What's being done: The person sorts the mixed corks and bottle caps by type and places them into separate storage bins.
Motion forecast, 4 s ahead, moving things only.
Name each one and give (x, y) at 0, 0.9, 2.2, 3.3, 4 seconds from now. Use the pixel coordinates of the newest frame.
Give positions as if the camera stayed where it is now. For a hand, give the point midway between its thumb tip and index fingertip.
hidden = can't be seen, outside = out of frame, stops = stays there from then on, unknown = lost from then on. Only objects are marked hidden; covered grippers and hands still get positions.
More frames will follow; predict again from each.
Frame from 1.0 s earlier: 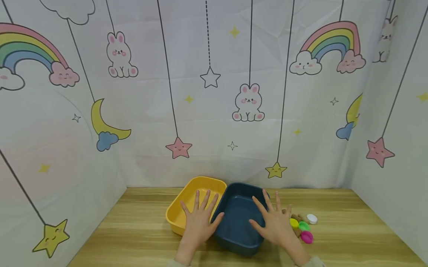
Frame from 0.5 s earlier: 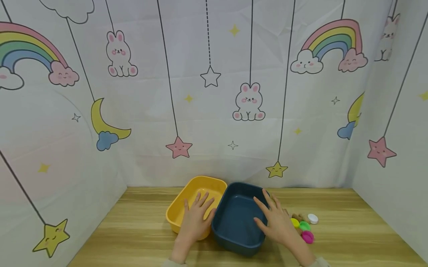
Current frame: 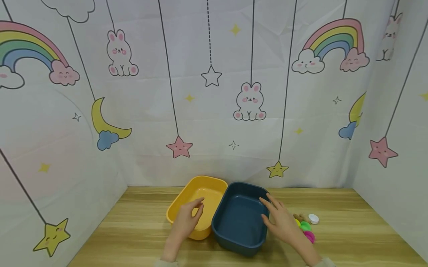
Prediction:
left hand: (201, 201) (167, 201) (166, 209) stops
right hand: (256, 205) (280, 207) (302, 207) (308, 217) (308, 215)

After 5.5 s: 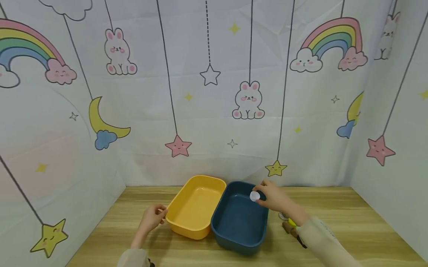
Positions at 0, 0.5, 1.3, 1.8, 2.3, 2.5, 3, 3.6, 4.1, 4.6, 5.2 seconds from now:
small white bottle cap: (255, 196) (242, 203) (244, 221) stops
right hand: (250, 196) (238, 202) (240, 202) (249, 197) (264, 194) (271, 195) (282, 202) (278, 208) stops

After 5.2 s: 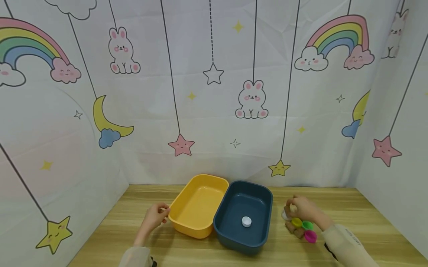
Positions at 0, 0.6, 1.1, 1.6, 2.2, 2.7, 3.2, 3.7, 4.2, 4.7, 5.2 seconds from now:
brown cork: (287, 210) (278, 199) (262, 194) (241, 198) (217, 204) (205, 199) (202, 197) (200, 222) hidden hidden hidden
right hand: (282, 210) (274, 200) (258, 195) (237, 199) (214, 204) (202, 200) (199, 198) (201, 197) (206, 197) (218, 201) (237, 201)

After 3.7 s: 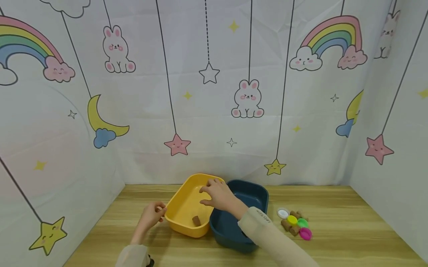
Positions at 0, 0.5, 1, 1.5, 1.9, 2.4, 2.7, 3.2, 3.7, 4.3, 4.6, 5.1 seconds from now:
right hand: (197, 196) (202, 197) (214, 200) (233, 200) (247, 197) (264, 198) (271, 198) (279, 204) (277, 207) (275, 210) stops

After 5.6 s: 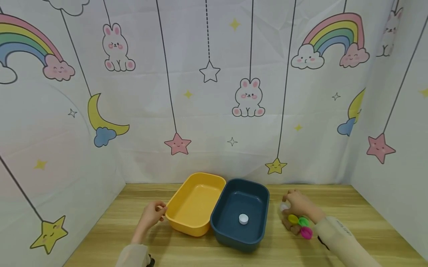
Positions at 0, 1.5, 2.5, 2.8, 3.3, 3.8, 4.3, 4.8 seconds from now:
translucent white bottle cap: (284, 207) (256, 196) (250, 212) stops
right hand: (278, 206) (251, 195) (247, 198) (249, 198) (261, 195) (277, 197) (289, 205) (287, 212)

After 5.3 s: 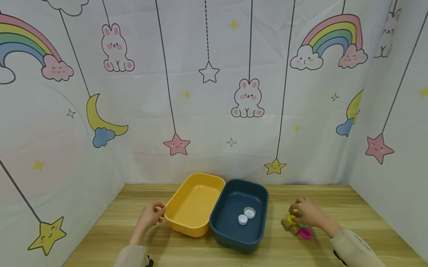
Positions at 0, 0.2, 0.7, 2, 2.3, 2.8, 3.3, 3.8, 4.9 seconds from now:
brown cork: (286, 224) (286, 224) (283, 224) (280, 228) (280, 226) (279, 218) (272, 200) (249, 194) (203, 199)
right hand: (285, 215) (284, 216) (278, 219) (275, 226) (275, 225) (275, 218) (269, 201) (247, 195) (202, 198)

